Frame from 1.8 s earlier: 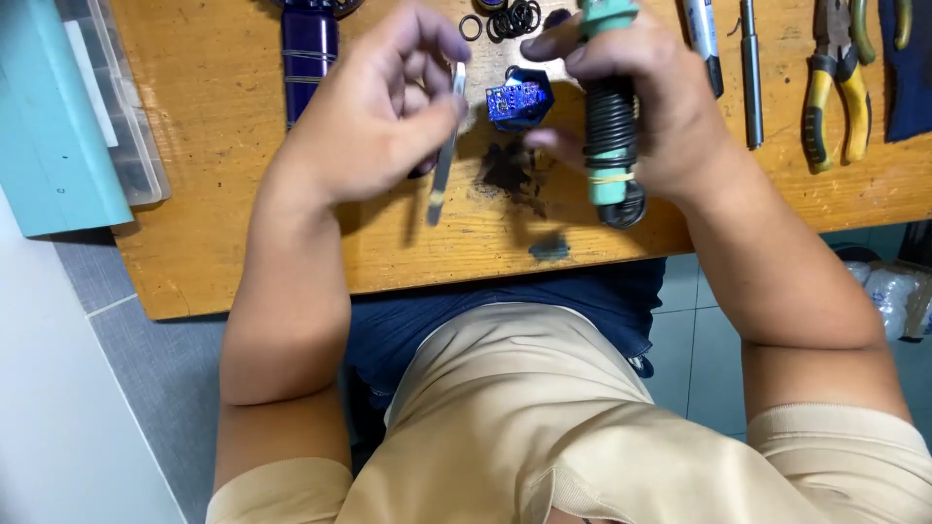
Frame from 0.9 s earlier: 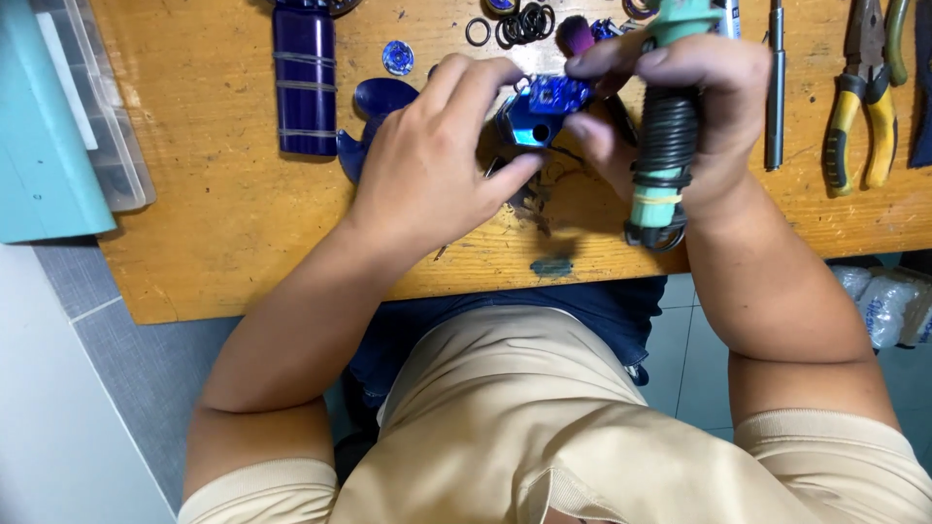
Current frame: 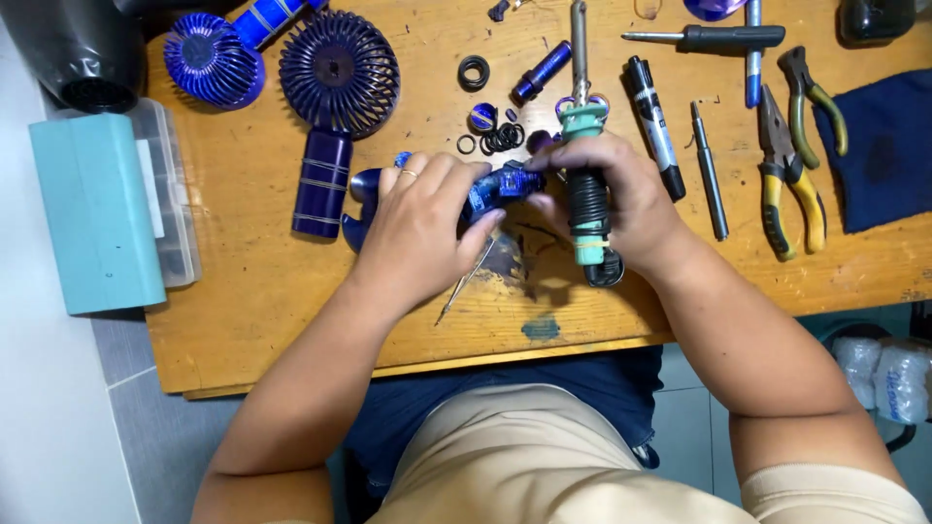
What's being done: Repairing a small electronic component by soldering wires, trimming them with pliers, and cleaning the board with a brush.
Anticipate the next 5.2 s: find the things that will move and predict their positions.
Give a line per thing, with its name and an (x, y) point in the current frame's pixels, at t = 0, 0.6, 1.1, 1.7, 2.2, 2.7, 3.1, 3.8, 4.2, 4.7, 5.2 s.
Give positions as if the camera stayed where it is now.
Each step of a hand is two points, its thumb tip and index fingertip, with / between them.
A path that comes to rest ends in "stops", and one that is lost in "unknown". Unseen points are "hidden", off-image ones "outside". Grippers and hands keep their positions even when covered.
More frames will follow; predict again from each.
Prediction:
green soldering iron with wrapped black cord: (584, 143) (555, 164) (553, 167) (649, 129) (583, 163) (568, 191) (576, 189) (573, 187) (577, 184) (586, 173) (586, 159)
small blue circuit board: (520, 180) (520, 196) (541, 171) (572, 136) (521, 197) (501, 208) (502, 209) (505, 210) (505, 207) (506, 207) (495, 199)
blue hexagonal metal stand: (485, 194) (494, 204) (495, 202) (508, 201) (503, 200) stops
left hand: (495, 221)/(487, 169) (491, 237)/(488, 182) (499, 231)/(496, 176) (500, 223)/(502, 176) (492, 234)/(498, 177) (509, 235)/(491, 155) (495, 238)/(496, 191) (495, 229)/(492, 198) (505, 231)/(494, 190) (510, 238)/(492, 175) (479, 224)/(473, 128)
right hand: (524, 191)/(548, 155) (516, 209)/(522, 185) (518, 223)/(526, 185) (588, 163)/(641, 111) (533, 218)/(558, 184) (521, 230)/(535, 207) (521, 238)/(544, 211) (522, 229)/(542, 206) (527, 238)/(548, 202) (535, 234)/(560, 190) (550, 201)/(561, 175)

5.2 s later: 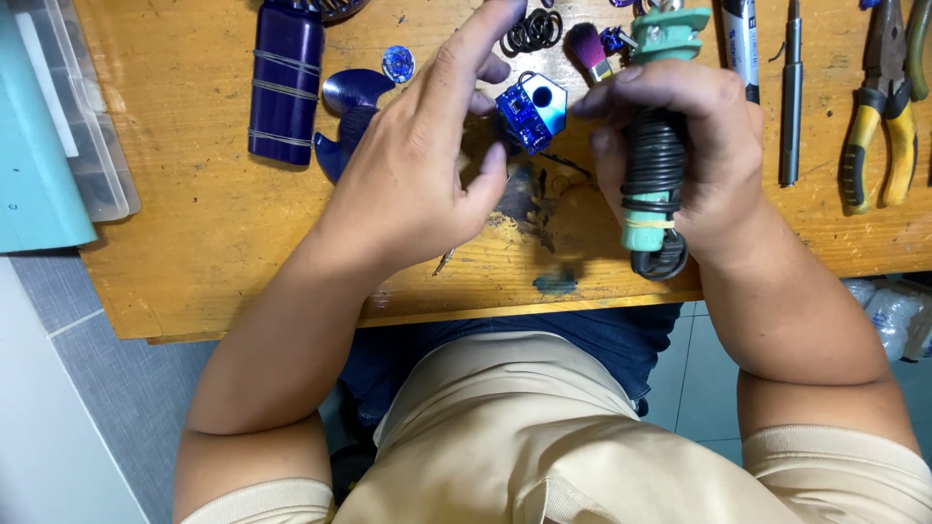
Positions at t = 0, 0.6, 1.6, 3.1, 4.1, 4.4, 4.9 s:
green soldering iron with wrapped black cord: (664, 65) (681, 56) (690, 59) (893, 65) (773, 126) (759, 148) (765, 201)
small blue circuit board: (523, 119) (525, 111) (548, 109) stops
blue hexagonal metal stand: (534, 112) (538, 122) (535, 133) stops
short thin red wire: hidden hidden hidden hidden (526, 212) (526, 238) (529, 246)
left hand: (496, 153)/(503, 6) (543, 185)/(519, 12) (545, 169)/(540, 59) (550, 207)/(565, 181) (510, 242)/(523, 206) (503, 257)/(493, 193) (515, 260)/(488, 217)
right hand: (598, 126)/(625, 89) (604, 127)/(647, 76) (578, 145)/(657, 69) (733, 31)/outside (670, 135)/(704, 93) (760, 226)/(714, 125) (709, 198)/(729, 125)

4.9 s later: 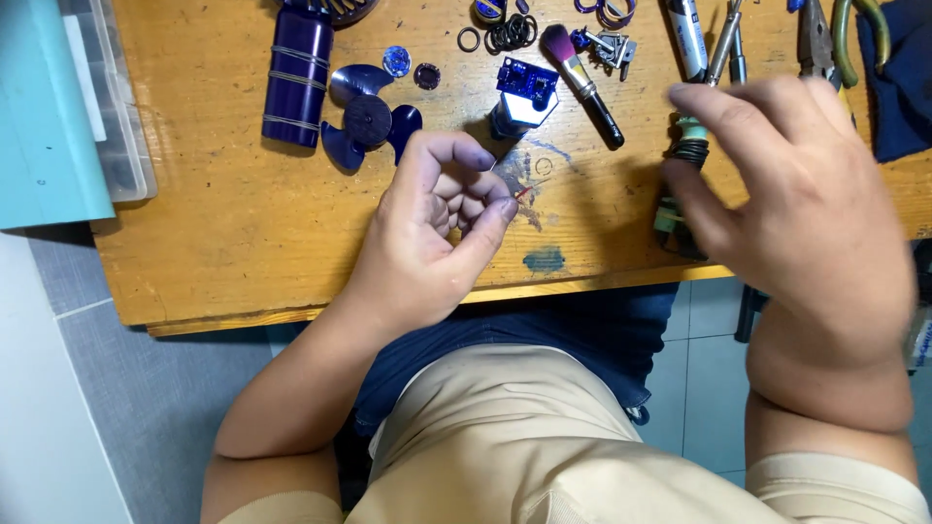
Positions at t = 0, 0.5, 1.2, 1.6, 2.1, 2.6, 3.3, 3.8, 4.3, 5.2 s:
short thin red wire: (518, 195) (525, 171) (534, 191) (536, 197) (546, 190) (538, 196) (521, 198) (543, 207) (490, 118) hidden
left hand: (507, 210)/(482, 169) (514, 184)/(490, 148) (529, 218)/(497, 143) (523, 198)/(525, 225) (519, 192)/(536, 186) (519, 206)/(516, 216) (508, 211)/(502, 214) (520, 218)/(516, 210) (470, 132)/(473, 126) (488, 189)/(490, 182)
right hand: (675, 160)/(682, 90) (579, 144)/(563, 147) (563, 162)/(578, 160) (558, 169)/(563, 165) (556, 181)/(570, 178) (549, 183)/(564, 180) (540, 208)/(566, 138) (592, 178)/(594, 183) (725, 153)/(671, 127) unknown

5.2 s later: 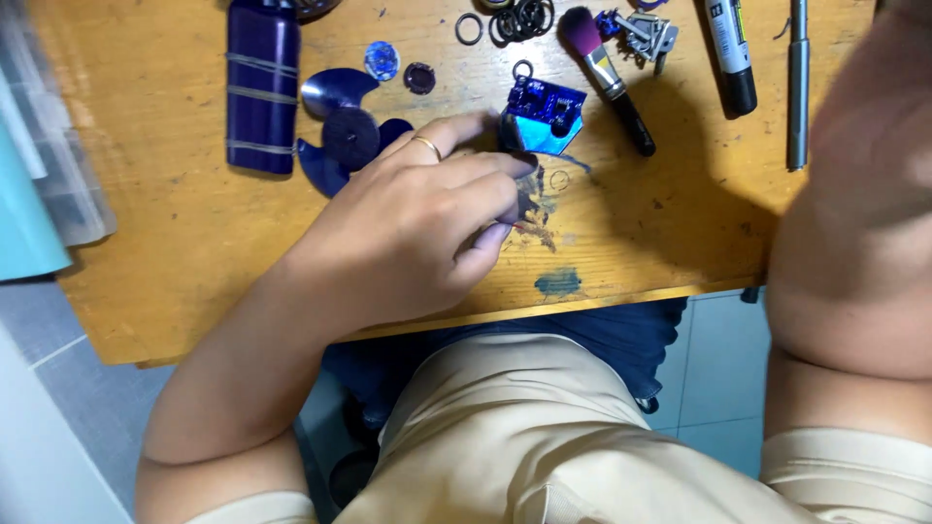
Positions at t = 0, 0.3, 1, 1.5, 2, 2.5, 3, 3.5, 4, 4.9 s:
green soldering iron with wrapped black cord: hidden hidden (851, 205) (673, 279) (694, 258) (708, 259) (712, 257) (690, 271) (660, 246) (655, 248)
small blue circuit board: (546, 103) (544, 95) (553, 78) (553, 78) (553, 78) (552, 82) stops
blue hexagonal metal stand: (540, 128) (540, 120) (550, 109) stops
short thin red wire: hidden hidden (505, 142) (512, 122) (521, 139) (531, 148) (524, 136) (518, 119) stops
left hand: (493, 221)/(495, 209) (514, 212)/(498, 219) (485, 170)/(466, 182) (492, 141)/(477, 168) (496, 147)/(485, 155) (508, 161)/(509, 161) (501, 148)/(501, 147) (485, 134)/(480, 152) stops

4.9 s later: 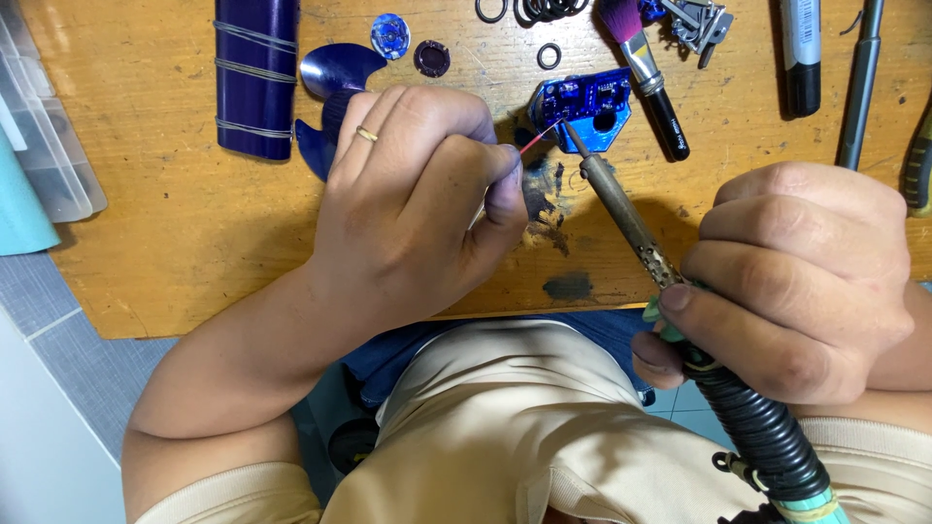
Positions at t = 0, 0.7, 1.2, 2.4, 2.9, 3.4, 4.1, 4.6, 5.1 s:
green soldering iron with wrapped black cord: (680, 320) (680, 321) (686, 354) (833, 362) (742, 369) (731, 367) (697, 344) (689, 335) (699, 345)
short thin red wire: (534, 140) (535, 139) (527, 153) (538, 198) (531, 194) (524, 167) stops
left hand: (494, 156)/(489, 172) (491, 150)/(486, 175) (493, 166)/(480, 183) (502, 201)/(481, 224) (512, 210)/(497, 224) (508, 189)/(490, 203) stops
right hand: (650, 373)/(678, 295) (649, 376)/(678, 297) (633, 387)/(659, 316) (752, 390)/(775, 262) (686, 376)/(690, 297) (675, 363)/(684, 303) (647, 345)/(660, 282) (635, 333)/(654, 278) (648, 347)/(661, 284)

